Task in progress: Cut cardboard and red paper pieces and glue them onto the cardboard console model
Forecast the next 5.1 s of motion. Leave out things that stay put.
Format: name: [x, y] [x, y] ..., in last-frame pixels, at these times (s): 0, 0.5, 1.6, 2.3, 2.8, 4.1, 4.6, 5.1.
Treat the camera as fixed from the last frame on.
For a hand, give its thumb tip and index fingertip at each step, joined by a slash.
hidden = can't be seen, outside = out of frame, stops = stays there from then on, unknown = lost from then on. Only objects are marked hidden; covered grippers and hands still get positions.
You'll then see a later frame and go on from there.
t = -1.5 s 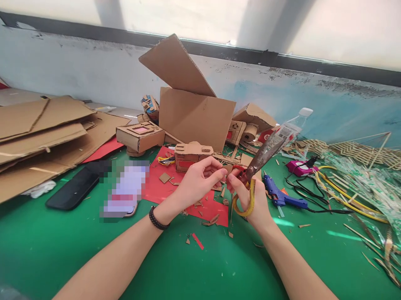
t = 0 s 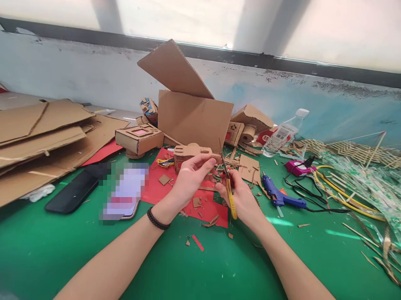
left hand: [219, 160]/[218, 159] [219, 162]/[216, 160] [221, 162]/[216, 161] [221, 164]/[216, 164] [219, 161]/[214, 159] [219, 161]/[212, 159] [219, 163]/[214, 161] [216, 160]/[209, 157]
right hand: [213, 184]/[222, 181] [215, 184]/[223, 182] [216, 184]/[225, 189] [215, 185]/[223, 187] [219, 180]/[229, 186] [213, 186]/[220, 186] [214, 184]/[222, 189] [219, 180]/[230, 189]

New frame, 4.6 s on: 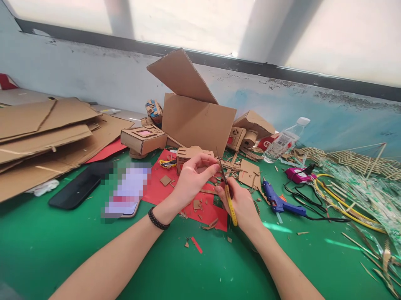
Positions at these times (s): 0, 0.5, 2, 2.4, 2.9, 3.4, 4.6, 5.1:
left hand: [221, 166]/[216, 164] [218, 163]/[212, 160] [220, 164]/[214, 162] [217, 161]/[214, 157] [222, 167]/[217, 164] [221, 164]/[215, 164] [217, 163]/[208, 157] [219, 165]/[214, 161]

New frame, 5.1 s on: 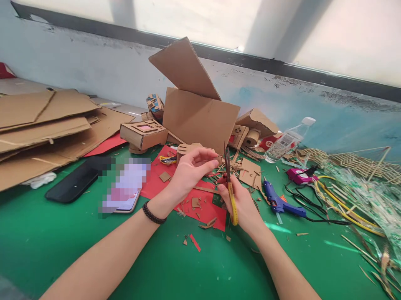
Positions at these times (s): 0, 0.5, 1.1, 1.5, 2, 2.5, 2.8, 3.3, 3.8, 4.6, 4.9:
scissors with red and yellow handles: [229, 179] [227, 180] [228, 178] [228, 178] [238, 171] [233, 174] [232, 175] [230, 175] [228, 176] stops
left hand: [222, 163]/[216, 158] [223, 162]/[219, 158] [226, 164]/[220, 162] [226, 163]/[220, 161] [226, 165]/[226, 159] [224, 162]/[219, 159] [226, 164]/[219, 160] [227, 166]/[220, 161] [224, 166]/[217, 159] [219, 159]/[215, 155] [226, 166]/[220, 162]
right hand: [216, 185]/[220, 188] [215, 186]/[222, 185] [217, 185]/[223, 185] [216, 184]/[224, 188] [225, 178]/[231, 191] [221, 180]/[229, 180] [221, 182]/[230, 181] [221, 182]/[229, 183] [219, 184]/[229, 188] [216, 186]/[225, 186] [216, 186]/[224, 187]

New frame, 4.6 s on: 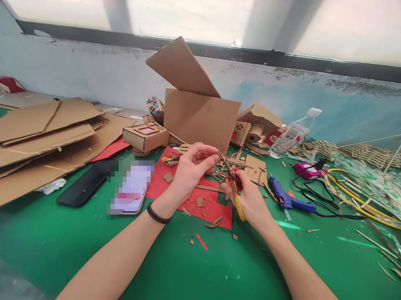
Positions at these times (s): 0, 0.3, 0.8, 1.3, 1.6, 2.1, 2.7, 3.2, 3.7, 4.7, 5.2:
tiny cardboard piece: [219, 156] [223, 161] [225, 163] [223, 163] [222, 163] [219, 158] [221, 160] [217, 155] [226, 162] [223, 158] [222, 160]
left hand: [221, 158]/[216, 154] [228, 164]/[221, 160] [229, 165]/[221, 162] [229, 165]/[221, 161] [228, 166]/[219, 162] [225, 161]/[215, 154] [226, 163]/[218, 157] [221, 158]/[212, 151] [230, 165]/[221, 162] stops
right hand: [220, 184]/[229, 184] [220, 185]/[228, 185] [220, 183]/[230, 187] [222, 184]/[229, 184] [221, 182]/[230, 187] [223, 181]/[237, 189] [222, 181]/[236, 189] [226, 179]/[239, 189] [220, 186]/[228, 185] [222, 185]/[231, 184] [221, 184]/[230, 188]

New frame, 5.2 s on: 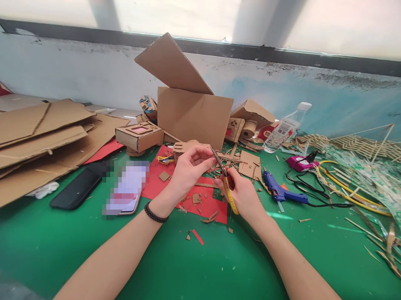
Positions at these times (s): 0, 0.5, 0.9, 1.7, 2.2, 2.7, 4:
scissors with red and yellow handles: [224, 174] [223, 173] [224, 174] [234, 165] [241, 167] [243, 166] [239, 166]
tiny cardboard piece: [214, 157] [212, 155] [215, 160] [212, 155] [223, 168] stops
left hand: [219, 160]/[211, 158] [217, 158]/[208, 154] [221, 162]/[211, 158] [216, 160]/[214, 152] [225, 174]/[225, 163] [228, 171]/[224, 171] [225, 171]/[222, 174]
right hand: [215, 180]/[224, 184] [217, 177]/[227, 185] [216, 180]/[225, 184] [221, 173]/[227, 179] [224, 172]/[226, 177] [224, 171]/[225, 177] [220, 174]/[225, 179]

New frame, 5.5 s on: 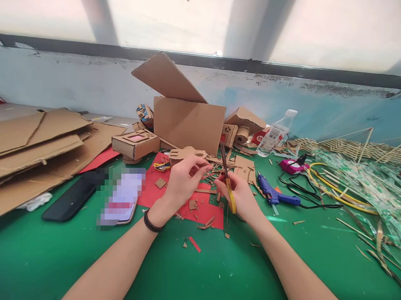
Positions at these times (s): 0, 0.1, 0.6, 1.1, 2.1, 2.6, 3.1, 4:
scissors with red and yellow handles: [226, 175] [223, 178] [206, 190] [206, 191] [208, 202] stops
tiny cardboard piece: [211, 165] [204, 159] [181, 146] [192, 156] [218, 175] [220, 179] [221, 181] [223, 179]
left hand: [211, 167]/[209, 168] [203, 161]/[201, 163] [179, 145]/[179, 144] [192, 156]/[193, 160] [218, 176]/[215, 181] [222, 181]/[211, 188] [222, 186]/[218, 187] [220, 184]/[222, 184]
right hand: [214, 182]/[218, 185] [214, 184]/[219, 186] [219, 200]/[212, 193] [218, 200]/[211, 190] [210, 198]/[207, 192] [226, 184]/[218, 180] [225, 182]/[222, 184] [226, 180]/[226, 187]

